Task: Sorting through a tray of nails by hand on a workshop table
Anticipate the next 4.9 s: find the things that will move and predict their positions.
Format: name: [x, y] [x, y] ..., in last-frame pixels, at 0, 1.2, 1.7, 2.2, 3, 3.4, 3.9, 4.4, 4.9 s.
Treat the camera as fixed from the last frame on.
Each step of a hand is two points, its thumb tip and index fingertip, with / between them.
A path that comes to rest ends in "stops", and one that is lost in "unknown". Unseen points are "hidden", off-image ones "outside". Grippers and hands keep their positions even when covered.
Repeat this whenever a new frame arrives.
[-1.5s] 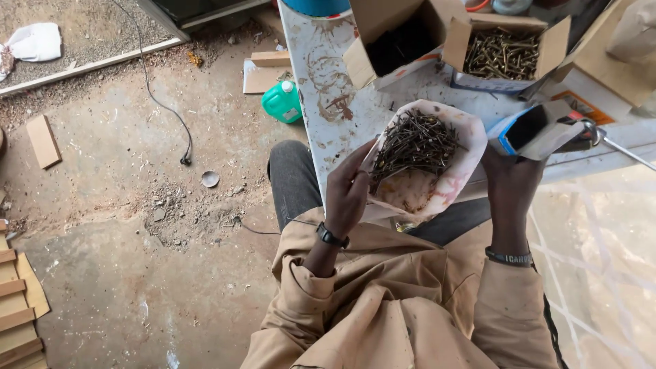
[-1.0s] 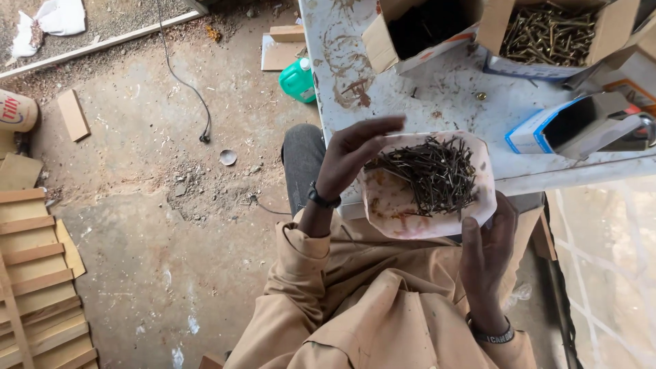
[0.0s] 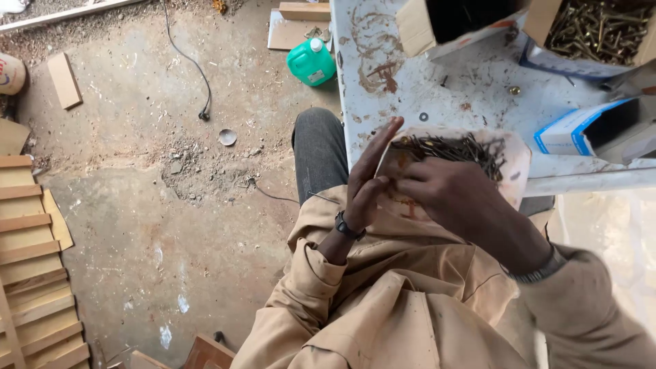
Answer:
white plastic tray of nails: [456, 172] [439, 169] [423, 166] [423, 169] [428, 170] [425, 171] [425, 174] [421, 168] [415, 167]
left hand: [386, 174]/[392, 123] [379, 166]/[390, 122] [373, 164]/[377, 121] [375, 166]/[379, 123] [374, 168]/[381, 126] [372, 166]/[378, 125] [369, 164]/[378, 124] stops
right hand: [412, 189]/[399, 185] [428, 180]/[421, 173] [427, 178]/[427, 181] [414, 175]/[423, 178] [422, 178]/[431, 186] [416, 187]/[424, 182] [444, 172]/[444, 167] [430, 186]/[431, 185] [426, 174]/[420, 172]

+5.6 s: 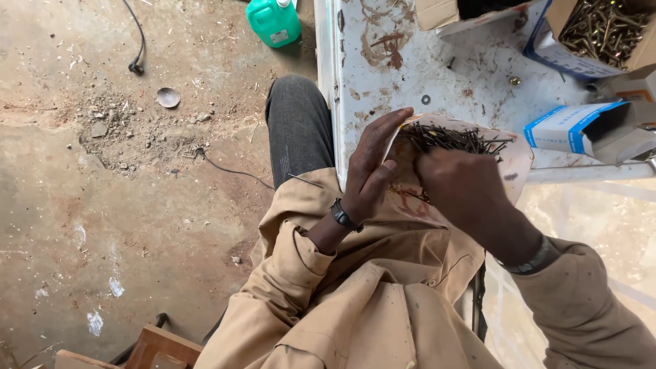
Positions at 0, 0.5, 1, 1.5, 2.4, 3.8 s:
white plastic tray of nails: [458, 169] [454, 166] [458, 167] [464, 172] [472, 164] [478, 167]
left hand: [391, 159]/[403, 111] [391, 158]/[402, 112] [391, 159]/[404, 111] [395, 159]/[408, 115] [408, 167]/[412, 128] [408, 171]/[414, 129]
right hand: [426, 164]/[432, 169] [430, 171]/[433, 178] [413, 176]/[414, 173] [511, 189]/[500, 196] [639, 160]/[627, 162] outside/[652, 85]

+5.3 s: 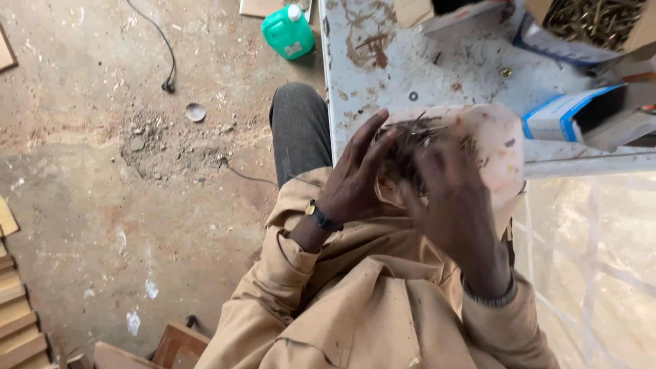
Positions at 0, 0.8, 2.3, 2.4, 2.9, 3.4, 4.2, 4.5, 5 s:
white plastic tray of nails: [449, 159] [450, 156] [427, 158] [424, 159] [434, 133] [432, 129] [412, 143] [404, 143] [412, 146]
left hand: [416, 208]/[392, 133] [387, 182]/[382, 117] [395, 176]/[348, 119] [399, 187]/[356, 132] [376, 115]/[390, 57] [384, 183]/[369, 127] [356, 132]/[333, 82] [385, 218]/[331, 129] [389, 198]/[347, 140]
right hand: [404, 182]/[415, 158] [503, 177]/[493, 166] [445, 148]/[460, 137] [447, 146]/[463, 138] [454, 154]/[461, 130] [463, 124]/[470, 105] [437, 134]/[434, 111] [434, 115]/[441, 96] [423, 170]/[434, 180]

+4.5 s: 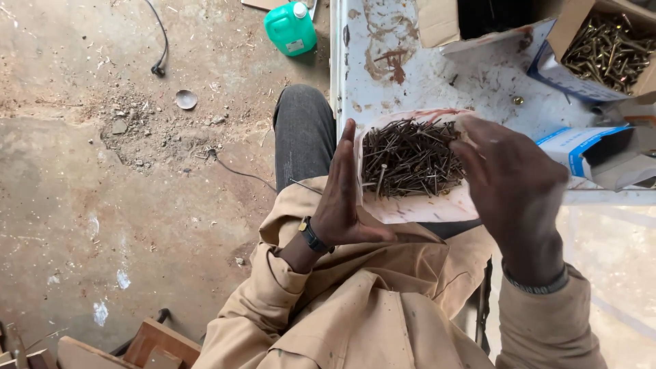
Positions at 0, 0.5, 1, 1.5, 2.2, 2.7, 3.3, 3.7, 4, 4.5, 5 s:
left hand: [394, 238]/[350, 146] [395, 215]/[361, 156] [390, 210]/[357, 157] [372, 189]/[357, 160] [390, 212]/[362, 160] [379, 194]/[356, 162] [390, 211]/[359, 162] [382, 199]/[363, 161] [401, 217]/[365, 159] [403, 220]/[366, 161] [396, 225]/[365, 166]
right hand: [454, 141]/[466, 124] [430, 189]/[441, 200] [440, 184]/[435, 175] [463, 189]/[463, 197] [436, 178]/[447, 180] [437, 186]/[437, 186] [473, 199]/[477, 197] [530, 187]/[523, 186] [475, 158]/[471, 140] [409, 168]/[412, 151] [437, 171]/[422, 151]

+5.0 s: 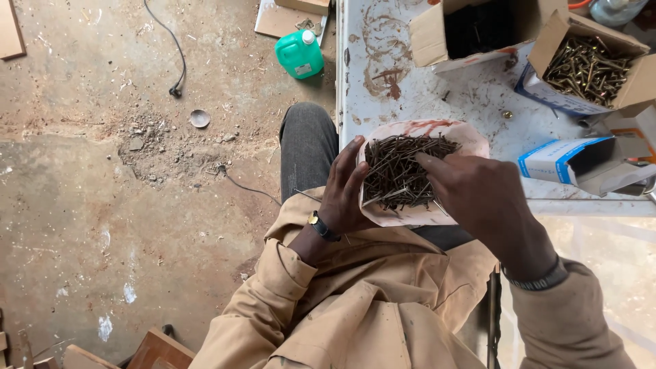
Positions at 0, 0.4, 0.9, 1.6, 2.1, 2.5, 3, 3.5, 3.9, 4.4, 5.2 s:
left hand: [394, 226]/[364, 166] [389, 210]/[364, 164] [394, 220]/[363, 165] [389, 217]/[360, 162] [382, 206]/[358, 162] [389, 217]/[362, 163] [392, 218]/[362, 161] [388, 215]/[361, 161] stops
right hand: [433, 174]/[419, 156] [439, 196]/[435, 193] [461, 167]/[453, 171] [465, 182]/[464, 201] [437, 176]/[435, 187] [412, 170]/[400, 173] [413, 173]/[398, 174] [417, 178]/[407, 173] [405, 182]/[392, 171] [399, 185]/[399, 177] [500, 196]/[488, 195]

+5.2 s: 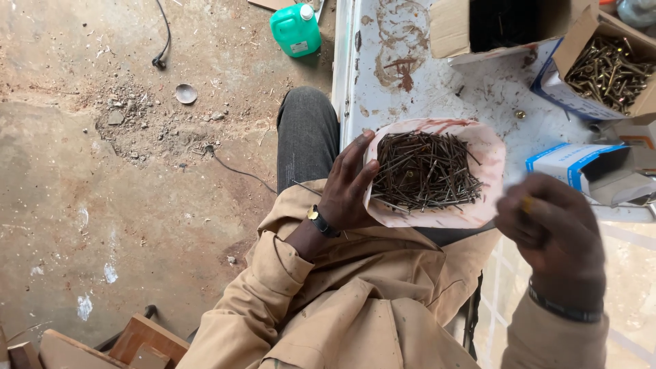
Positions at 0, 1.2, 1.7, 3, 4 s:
white plastic tray of nails: [434, 173] [440, 186] [453, 183] [454, 182] [451, 177]
left hand: [398, 223]/[375, 164] [406, 223]/[381, 175] [413, 222]/[390, 173] [412, 242]/[393, 178] [383, 196]/[392, 185]
right hand: [524, 209]/[509, 206] [624, 322]/[624, 315] [556, 293]/[558, 298] [488, 246]/[481, 242] [474, 200]/[473, 199]

